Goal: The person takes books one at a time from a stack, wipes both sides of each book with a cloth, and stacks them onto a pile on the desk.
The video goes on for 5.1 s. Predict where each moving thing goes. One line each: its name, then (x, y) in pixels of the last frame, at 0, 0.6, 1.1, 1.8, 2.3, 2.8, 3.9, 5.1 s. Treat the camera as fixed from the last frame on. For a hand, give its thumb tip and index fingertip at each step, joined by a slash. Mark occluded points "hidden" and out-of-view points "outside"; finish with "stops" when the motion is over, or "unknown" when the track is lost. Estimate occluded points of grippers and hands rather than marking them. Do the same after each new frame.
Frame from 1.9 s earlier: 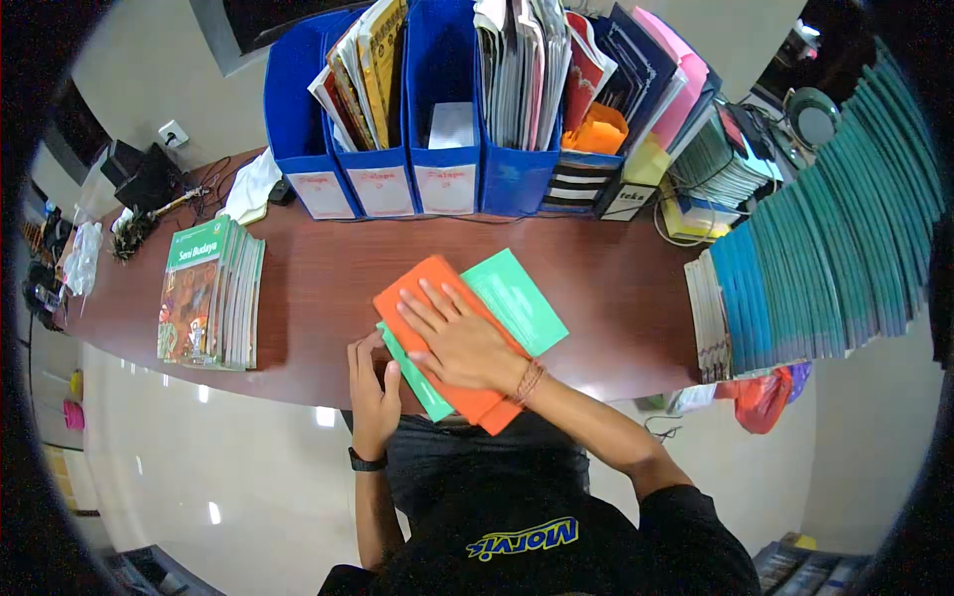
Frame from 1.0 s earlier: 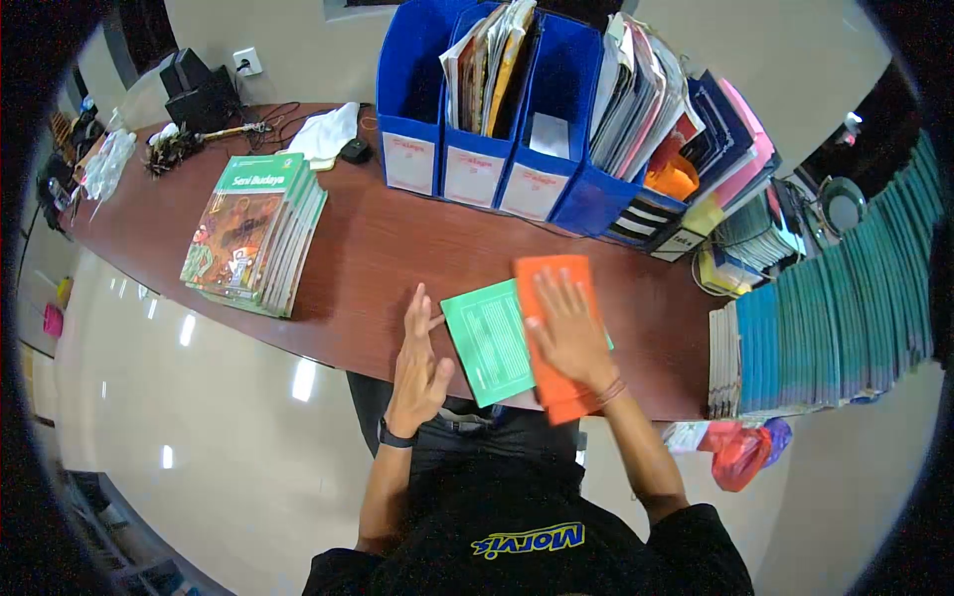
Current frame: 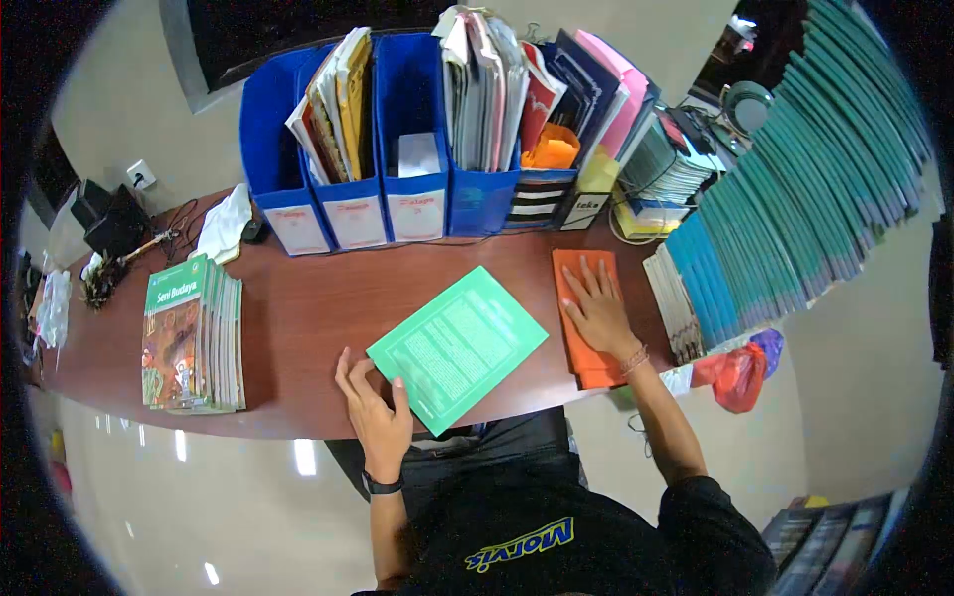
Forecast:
orange cloth: (592, 317) (599, 318) (599, 318) (599, 318) (599, 318) (599, 318) (613, 332) (552, 336)
green Seni Budaya book: (456, 349) (486, 352) (542, 334) hidden hidden hidden hidden hidden
green Seni Budaya book: (173, 332) (173, 332) (173, 332) (173, 332) (173, 332) (173, 332) (243, 334) (497, 355)
left hand: (397, 384)/(372, 357) (400, 375)/(394, 358) (389, 371)/(374, 349) (398, 360)/(376, 336) (402, 359)/(385, 338) (391, 367)/(369, 348) (243, 402)/(203, 334) (482, 433)/(444, 343)
right hand: (561, 301)/(565, 266) (507, 315)/(519, 267) (588, 286)/(586, 281) unknown

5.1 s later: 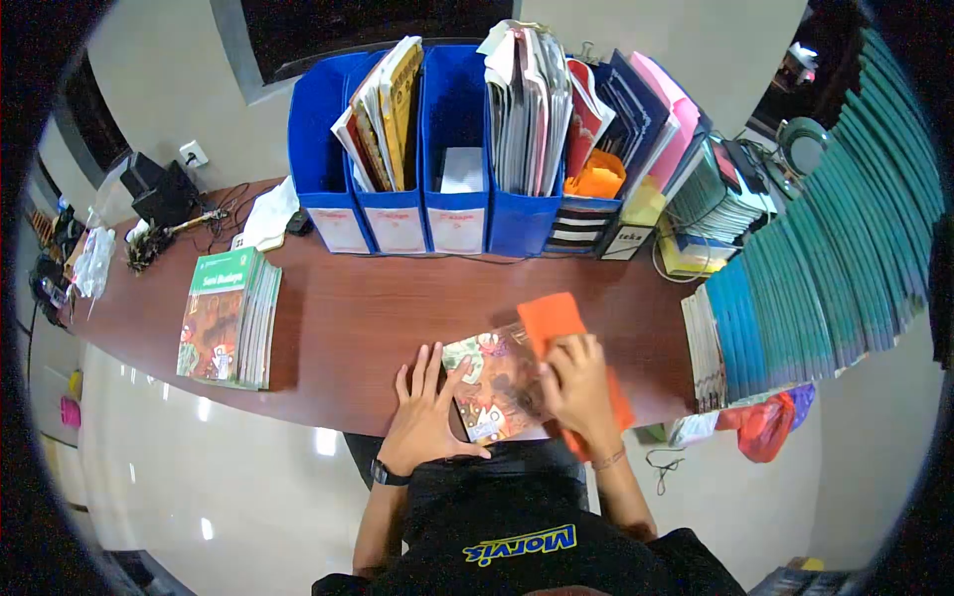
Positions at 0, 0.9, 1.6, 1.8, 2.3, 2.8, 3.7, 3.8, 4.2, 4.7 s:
orange cloth: (571, 370) (576, 353) (562, 366) (549, 360) (513, 405) (504, 407) (513, 357) stops
left hand: (488, 452)/(465, 360) (486, 446)/(458, 356) (485, 448)/(452, 355) (484, 449)/(448, 357) (485, 445)/(451, 355) (486, 442)/(452, 355) (499, 389)/(522, 369) (497, 389)/(519, 375) (494, 381)/(519, 373) (488, 377)/(519, 369)
right hand: (543, 368)/(544, 361) (516, 363)/(529, 316) (524, 370)/(521, 330) (507, 355)/(509, 314) (471, 429)/(457, 388) (461, 426)/(449, 387) (399, 451)/(399, 423) stops

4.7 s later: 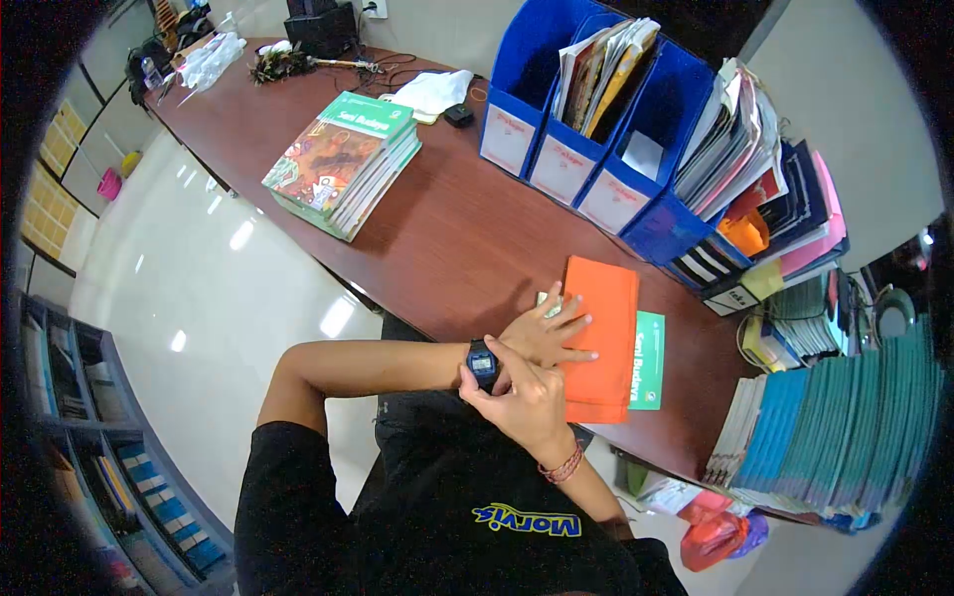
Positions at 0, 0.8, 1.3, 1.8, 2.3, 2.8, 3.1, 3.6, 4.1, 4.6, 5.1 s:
orange cloth: (601, 340) (601, 340) (601, 340) (601, 340) (601, 340) (601, 340) (601, 340) (601, 340) (601, 336) (638, 355) (641, 366)
green Seni Budaya book: (605, 359) (605, 359) (605, 359) (605, 359) (605, 359) (605, 359) (605, 359) (605, 359) (607, 358) (588, 350) (601, 352)
right hand: (473, 367)/(492, 339) (475, 367)/(493, 338) (476, 369)/(491, 338) (475, 370)/(492, 337) (468, 371)/(484, 340) (467, 368)/(481, 337) (465, 366)/(479, 338) (463, 365)/(477, 336) (569, 324)/(575, 300) (605, 333)/(636, 301) (619, 348)/(637, 315)

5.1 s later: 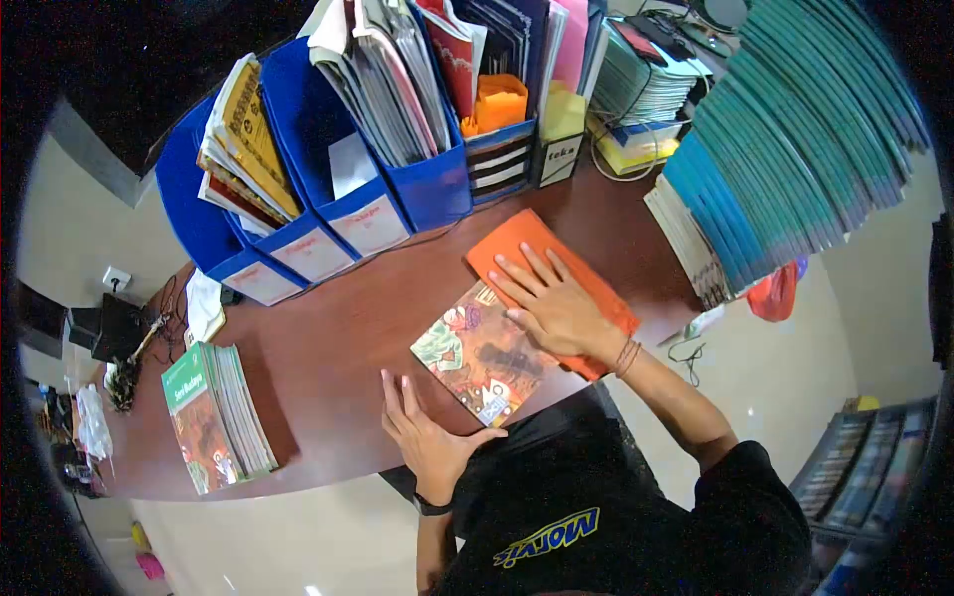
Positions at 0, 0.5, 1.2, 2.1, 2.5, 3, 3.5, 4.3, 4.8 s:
orange cloth: (552, 292) (509, 326) (518, 307) (552, 283) (450, 361) (497, 328) (558, 284) (633, 281) (631, 282)
green Seni Budaya book: (496, 343) (510, 327) (478, 337) (479, 338) (479, 338) (479, 338) (479, 338) (473, 347) (488, 336)
left hand: (506, 434)/(399, 381) (505, 418)/(398, 372) (505, 410)/(399, 368) (506, 449)/(375, 391) (499, 438)/(383, 388) (455, 414)/(405, 392) (444, 418)/(410, 397) (503, 381)/(463, 315) (524, 401)/(479, 340)
right hand: (507, 322)/(491, 280) (476, 366)/(453, 330) (469, 341)/(459, 293) (486, 298)/(495, 247) (406, 396)/(395, 343) (436, 351)/(443, 296) (505, 291)/(509, 249) (602, 286)/(616, 261) (623, 272)/(616, 258)

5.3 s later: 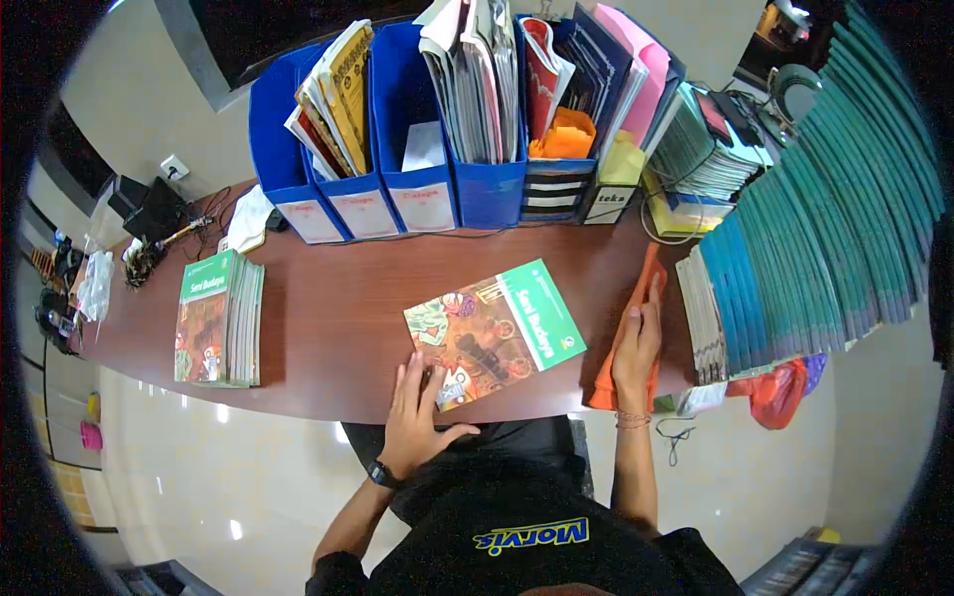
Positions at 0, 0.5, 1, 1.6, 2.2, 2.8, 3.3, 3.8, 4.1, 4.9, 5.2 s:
orange cloth: (634, 331) (622, 325) (474, 357) (510, 345) (565, 332) (561, 319) (556, 322) (518, 328) (533, 296) (471, 332) (530, 323)
green Seni Budaya book: (495, 332) (495, 333) (495, 333) (481, 346) (491, 331) (476, 318) (441, 324) (442, 327) (438, 325) (446, 354) (442, 352)
left hand: (480, 424)/(444, 368) (442, 397)/(407, 346) (382, 370)/(364, 329) (384, 372)/(371, 326) (427, 360)/(407, 324) (432, 363)/(414, 327) (455, 324)/(466, 307) (468, 342)/(467, 337) (466, 371)/(459, 353) (433, 429)/(453, 377) (435, 428)/(449, 375)
right hand: (634, 309)/(628, 314) (603, 314)/(599, 312) (413, 384)/(419, 339) (455, 356)/(458, 310) (520, 333)/(526, 293) (527, 316)/(536, 276) (530, 326)/(531, 285) (490, 334)/(483, 295) (505, 285)/(494, 254) (449, 322)/(432, 304) (507, 311)/(477, 287)

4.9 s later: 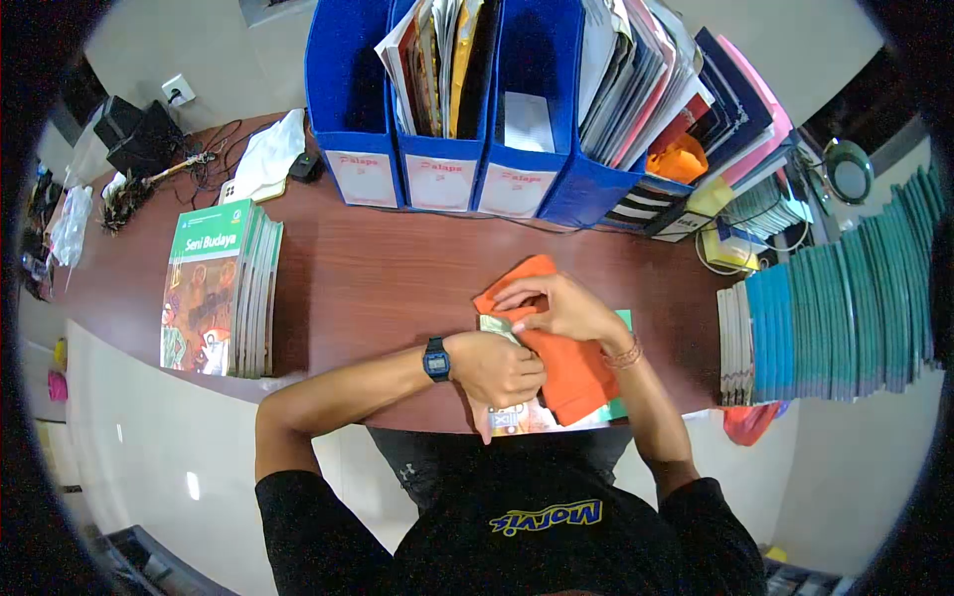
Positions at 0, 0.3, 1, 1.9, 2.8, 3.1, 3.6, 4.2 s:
orange cloth: (556, 341) (613, 338) (637, 338) (668, 391) (629, 384) (610, 348) (639, 377) (642, 389)
green Seni Budaya book: (555, 372) (552, 371) (559, 378) (572, 374) (578, 360) (574, 362) (572, 360) (576, 372)
left hand: (498, 440)/(525, 386) (500, 439)/(519, 383) (507, 448)/(534, 390) (513, 452)/(554, 395) (534, 439)/(572, 373) (530, 437)/(567, 374) (527, 436)/(560, 375) (527, 440)/(554, 379)
right hand: (530, 327)/(513, 304) (587, 321)/(560, 291) (612, 318)/(599, 285) (668, 352)/(667, 331) (635, 332)/(639, 312) (624, 302)/(624, 288) (634, 330)/(633, 305) (644, 326)/(639, 320)

